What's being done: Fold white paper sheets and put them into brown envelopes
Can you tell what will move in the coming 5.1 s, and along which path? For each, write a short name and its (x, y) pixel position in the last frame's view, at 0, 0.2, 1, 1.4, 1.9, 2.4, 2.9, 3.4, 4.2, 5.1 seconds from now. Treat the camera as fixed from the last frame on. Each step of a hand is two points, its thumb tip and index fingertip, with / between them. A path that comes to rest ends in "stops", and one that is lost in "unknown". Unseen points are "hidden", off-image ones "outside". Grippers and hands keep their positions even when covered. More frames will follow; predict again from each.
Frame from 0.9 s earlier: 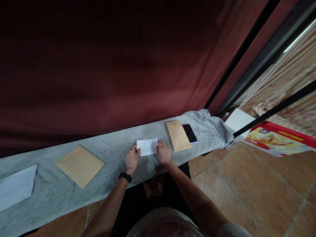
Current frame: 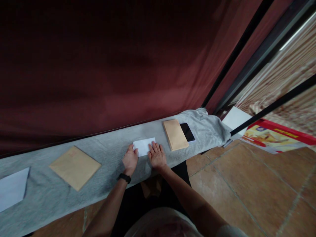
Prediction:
left hand: (136, 150)/(133, 147) (139, 150)/(139, 145) (144, 152)/(138, 144) (145, 152)/(140, 144) (152, 147)/(152, 140) (141, 157)/(135, 149) (141, 157)/(135, 149) (142, 157)/(137, 148) (141, 157)/(136, 149) (149, 154)/(147, 146)
right hand: (148, 153)/(149, 145) (149, 153)/(149, 145) (152, 151)/(154, 143) (154, 159)/(153, 151) (154, 159)/(152, 151) (153, 159)/(154, 150) (153, 159)/(152, 151) (152, 146)/(150, 139) (151, 141)/(149, 139) (157, 151)/(151, 146)

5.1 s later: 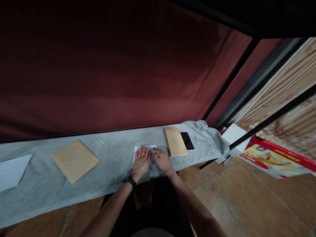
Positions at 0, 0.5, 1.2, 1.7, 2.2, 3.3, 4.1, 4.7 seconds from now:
folded white paper sheet: (145, 154) (145, 153) (146, 153) (145, 155) (137, 148) (145, 157) stops
left hand: (148, 156)/(147, 149) (140, 155)/(137, 148) (142, 153)/(139, 146) (141, 149)/(144, 147) (132, 155)/(131, 154) (136, 165)/(136, 158) (142, 165)/(146, 156) (139, 160)/(139, 151)
right hand: (156, 155)/(151, 149) (151, 154)/(153, 146) (151, 154)/(154, 146) (152, 154)/(154, 147) (159, 151)/(158, 145) (156, 155)/(155, 148) (147, 165)/(148, 156) (142, 159)/(143, 152)

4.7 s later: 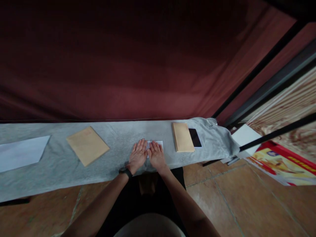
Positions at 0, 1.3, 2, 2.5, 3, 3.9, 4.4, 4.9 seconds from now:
folded white paper sheet: (153, 147) (151, 149) (141, 142) (142, 149) (143, 150) (152, 153) stops
single brown envelope: (88, 145) (88, 145) (88, 145) (88, 145) (88, 145) (87, 146) (122, 152) (129, 158)
left hand: (146, 152)/(146, 143) (142, 149)/(140, 143) (147, 152)/(151, 150) (148, 163)/(148, 153) (138, 149)/(139, 144) (89, 157)/(75, 156) (124, 162)/(121, 165) (137, 169)/(133, 172)
right hand: (149, 151)/(150, 144) (158, 150)/(162, 143) (162, 146)/(159, 142) (151, 157)/(149, 149) (149, 158)/(150, 150) (159, 154)/(165, 146) (143, 162)/(143, 157) (143, 165)/(142, 164)

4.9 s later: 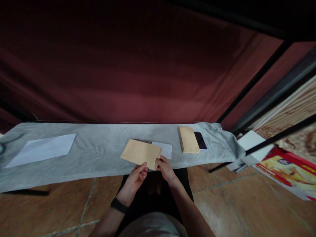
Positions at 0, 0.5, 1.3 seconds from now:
single brown envelope: (141, 154) (148, 158) (156, 165)
left hand: (148, 164)/(144, 166) (153, 169)/(156, 149) (157, 176)/(163, 159)
right hand: (154, 160)/(152, 159) (164, 161)/(162, 160) (169, 170)/(166, 174)

